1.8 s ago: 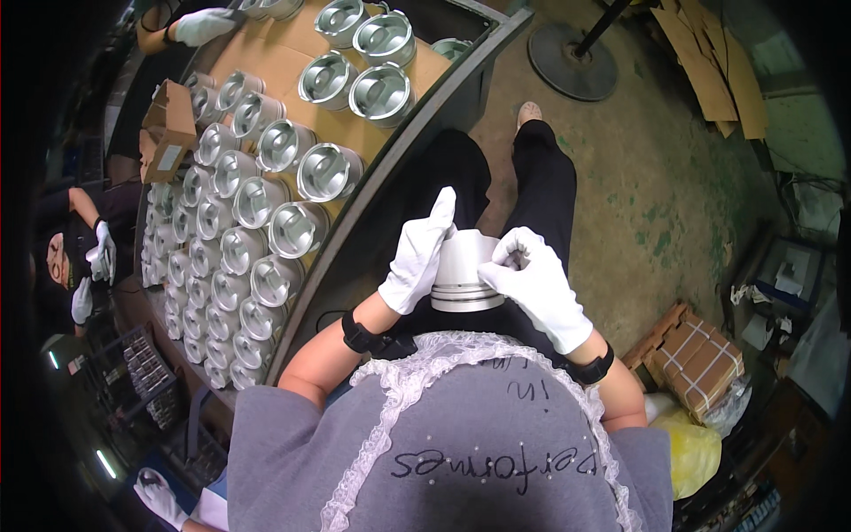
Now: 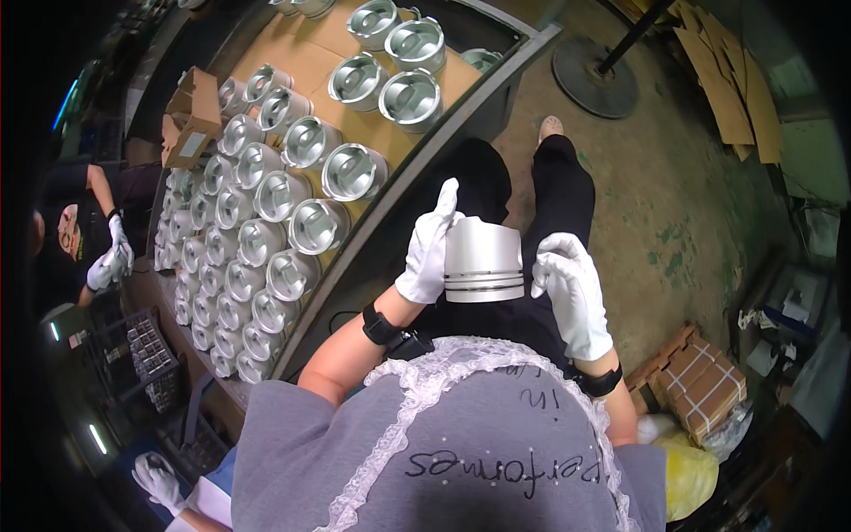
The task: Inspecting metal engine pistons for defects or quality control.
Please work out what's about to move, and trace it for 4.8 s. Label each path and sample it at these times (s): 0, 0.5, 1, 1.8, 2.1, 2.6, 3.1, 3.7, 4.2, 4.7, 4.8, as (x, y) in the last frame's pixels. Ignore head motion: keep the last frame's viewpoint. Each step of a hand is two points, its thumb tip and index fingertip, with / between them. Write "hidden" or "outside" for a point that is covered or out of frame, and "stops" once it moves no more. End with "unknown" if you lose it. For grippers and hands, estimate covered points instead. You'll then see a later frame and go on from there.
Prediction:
silver metal piston: (483, 261) (490, 221) (527, 207) (511, 206) (523, 192) (555, 233) (569, 231) (470, 188) (544, 207) (521, 206) (506, 203)
left hand: (449, 190)/(457, 247) (427, 169)/(467, 203) (459, 184)/(485, 173) (490, 170)/(541, 173) (502, 179)/(526, 161) (570, 261)/(516, 159) (570, 268)/(566, 190) (497, 233)/(468, 227) (498, 276)/(518, 270) (520, 272)/(530, 239) (519, 262)/(516, 225)
right hand: (545, 258)/(544, 247) (520, 258)/(479, 240) (541, 214)/(532, 183) (528, 247)/(571, 189) (536, 240)/(580, 187) (616, 197)/(578, 165) (587, 205)/(570, 173) (544, 187)/(483, 169) (574, 181)/(516, 160) (566, 181)/(524, 163) (557, 183)/(516, 163)

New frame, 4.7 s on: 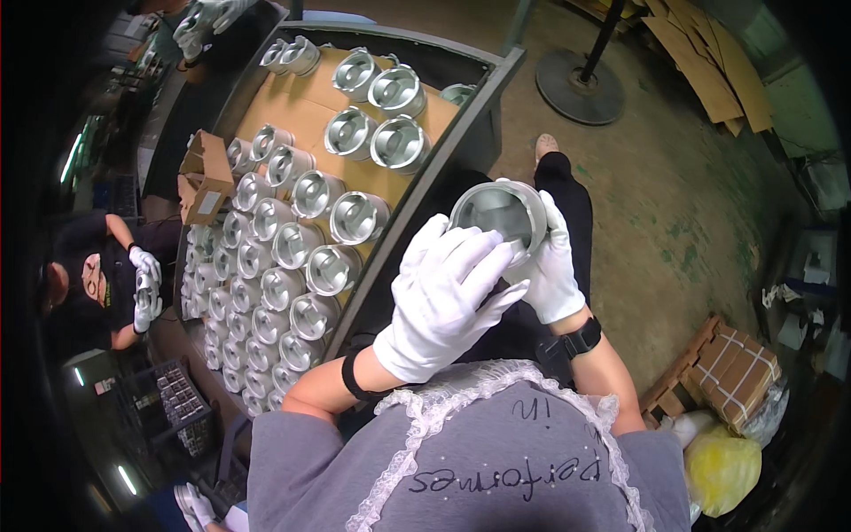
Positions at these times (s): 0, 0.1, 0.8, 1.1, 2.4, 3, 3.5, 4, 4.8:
silver metal piston: (499, 226) (487, 225) (288, 105) (315, 111) stops
silver metal piston: (358, 217) (358, 217) (358, 217) (358, 217) (362, 221) (474, 222) (471, 228) (490, 224) (517, 243)
left hand: (510, 286)/(509, 255) (509, 277)/(498, 244) (296, 93)/(293, 97) (333, 103)/(331, 109) (355, 214)/(351, 198) (410, 183)/(436, 199) (420, 212)/(443, 210) (463, 197)/(473, 189) (482, 229)/(499, 229)
right hand: (546, 195)/(504, 185) (538, 198)/(498, 186) (528, 235)/(505, 231) (548, 244)/(527, 240) (528, 241)/(505, 237) (489, 235)/(469, 229) (515, 254)/(503, 234) (558, 251)/(528, 241) (498, 275)/(525, 192)

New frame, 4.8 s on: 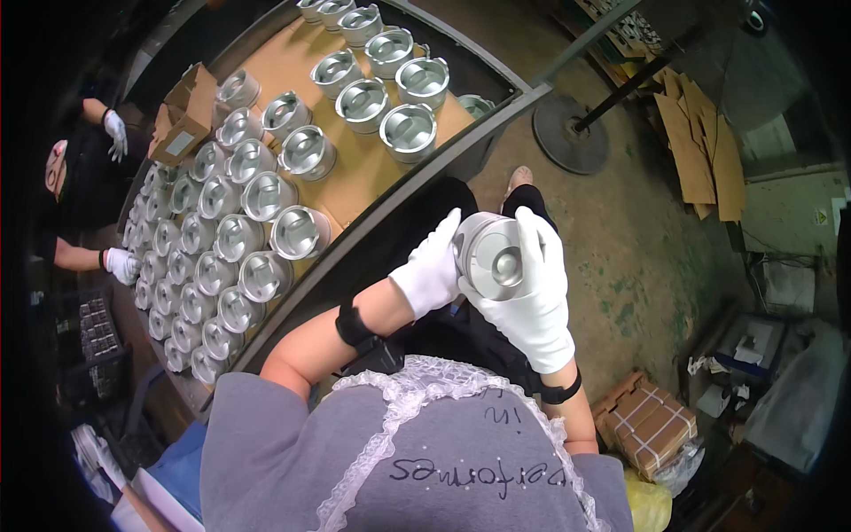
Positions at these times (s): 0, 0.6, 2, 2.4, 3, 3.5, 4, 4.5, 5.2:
silver metal piston: (493, 255) (487, 235) (497, 243) (520, 226) (474, 230) (518, 227) (524, 257) (525, 263) (302, 80)
left hand: (461, 234)/(474, 239) (455, 224)/(451, 187) (487, 197)/(484, 215) (485, 229)/(492, 203) (493, 241)/(507, 212) (519, 274)/(471, 186) (529, 285)/(498, 194) (521, 304)/(503, 208) (272, 82)/(285, 59)
right hand: (477, 279)/(531, 210) (509, 285)/(529, 235) (512, 269)/(478, 237) (530, 241)/(542, 211) (488, 271)/(538, 214) (570, 235)/(527, 198) (580, 237)/(547, 203) (564, 239)/(531, 215) (489, 246)/(476, 227)

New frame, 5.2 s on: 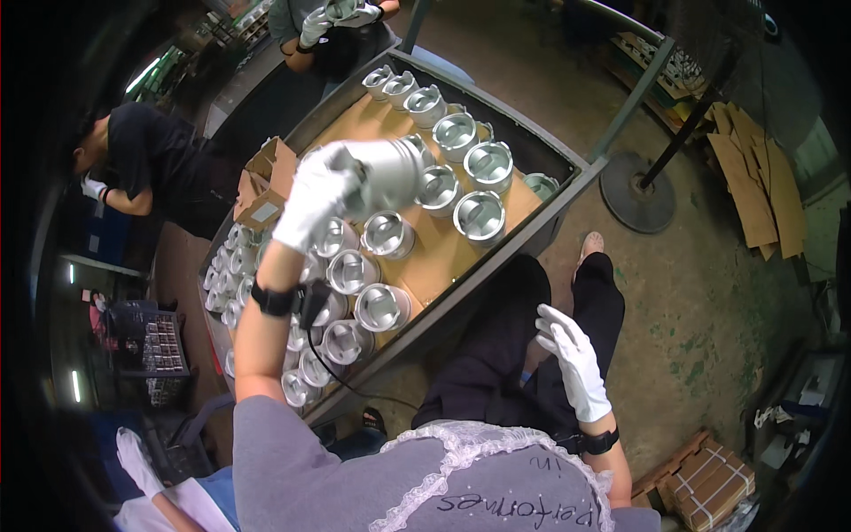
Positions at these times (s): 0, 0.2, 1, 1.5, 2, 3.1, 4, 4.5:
silver metal piston: (383, 174) (372, 119) (394, 127) stops
silver metal piston: (387, 235) (387, 235) (387, 235) (393, 233) (431, 264) (561, 323) (595, 318) (580, 323)
left hand: (356, 176)/(365, 154) (360, 117)/(360, 107) (385, 137)/(378, 137) (420, 246)/(406, 241) (399, 216)/(428, 216) (552, 273)/(562, 270) (564, 315)/(578, 292) (577, 311)/(582, 301)
right hand: (555, 329)/(545, 309) (565, 342)/(563, 325) (574, 337)/(573, 326) (564, 351)/(566, 333) (546, 343)/(546, 325) (567, 353)/(525, 336) (592, 342)/(573, 316) (582, 347)/(563, 329)

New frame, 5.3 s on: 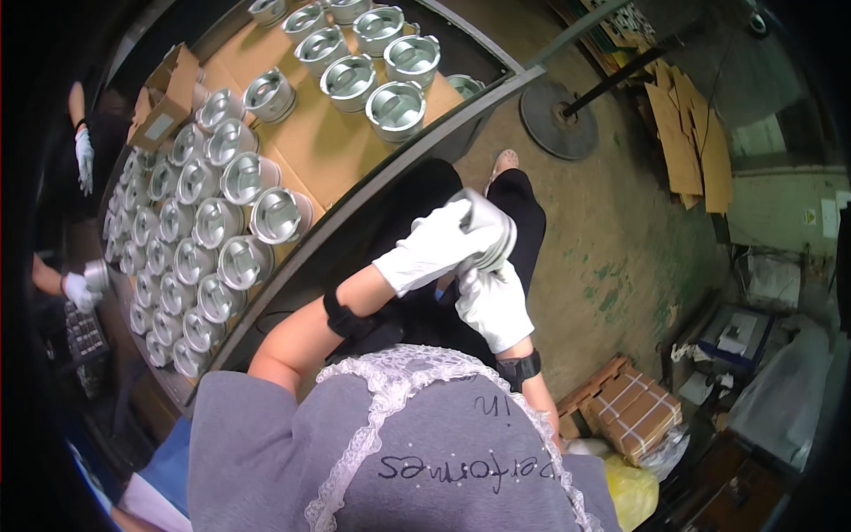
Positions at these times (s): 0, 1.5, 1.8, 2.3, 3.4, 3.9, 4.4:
silver metal piston: (484, 230) (445, 243) (444, 245) (441, 249) (484, 220) (495, 222) (518, 219)
left hand: (493, 235)/(475, 219) (457, 269)/(446, 231) (453, 263)/(447, 232) (448, 259)/(446, 234) (471, 178)/(490, 183) (508, 189)/(495, 216) (475, 204)/(486, 180)
right hand: (497, 256)/(472, 245) (476, 256)/(482, 261) (475, 259)/(483, 262) (471, 255)/(479, 261) (492, 251)/(450, 240) (502, 250)/(461, 228) (532, 233)/(526, 196)

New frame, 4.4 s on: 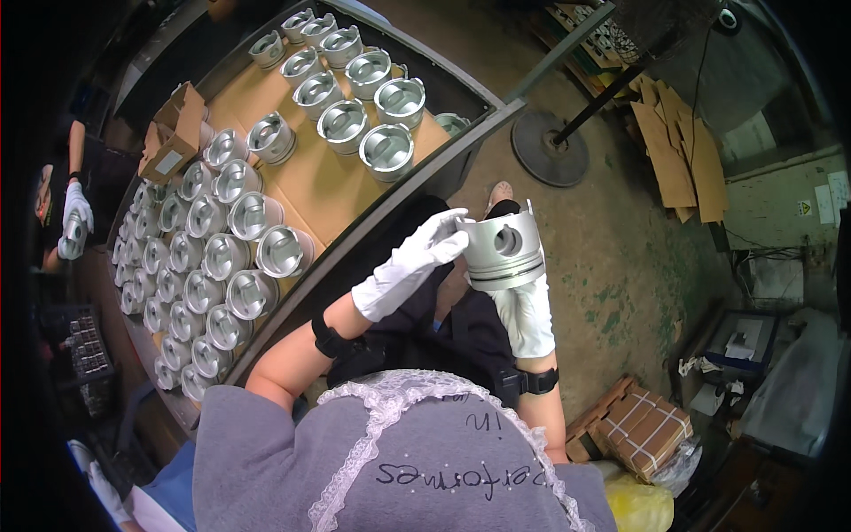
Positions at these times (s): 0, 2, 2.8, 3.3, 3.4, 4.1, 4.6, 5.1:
silver metal piston: (503, 249) (509, 275) (478, 280) (331, 177) (332, 186) (337, 191) stops
silver metal piston: (283, 251) (283, 251) (283, 251) (283, 251) (283, 251) (283, 251) (288, 250) (285, 216)
left hand: (460, 236)/(471, 214) (514, 303)/(486, 208) (474, 302)/(478, 233) (342, 186)/(326, 148) (344, 194)/(329, 160) (288, 203)/(276, 220) (305, 265)/(301, 260) (264, 211)/(272, 203)
right hand: (515, 261)/(511, 227) (543, 255)/(527, 221) (519, 253)/(485, 235) (476, 270)/(456, 248) (476, 273)/(455, 252) (486, 275)/(465, 260) (477, 279)/(455, 266) (473, 274)/(451, 264)

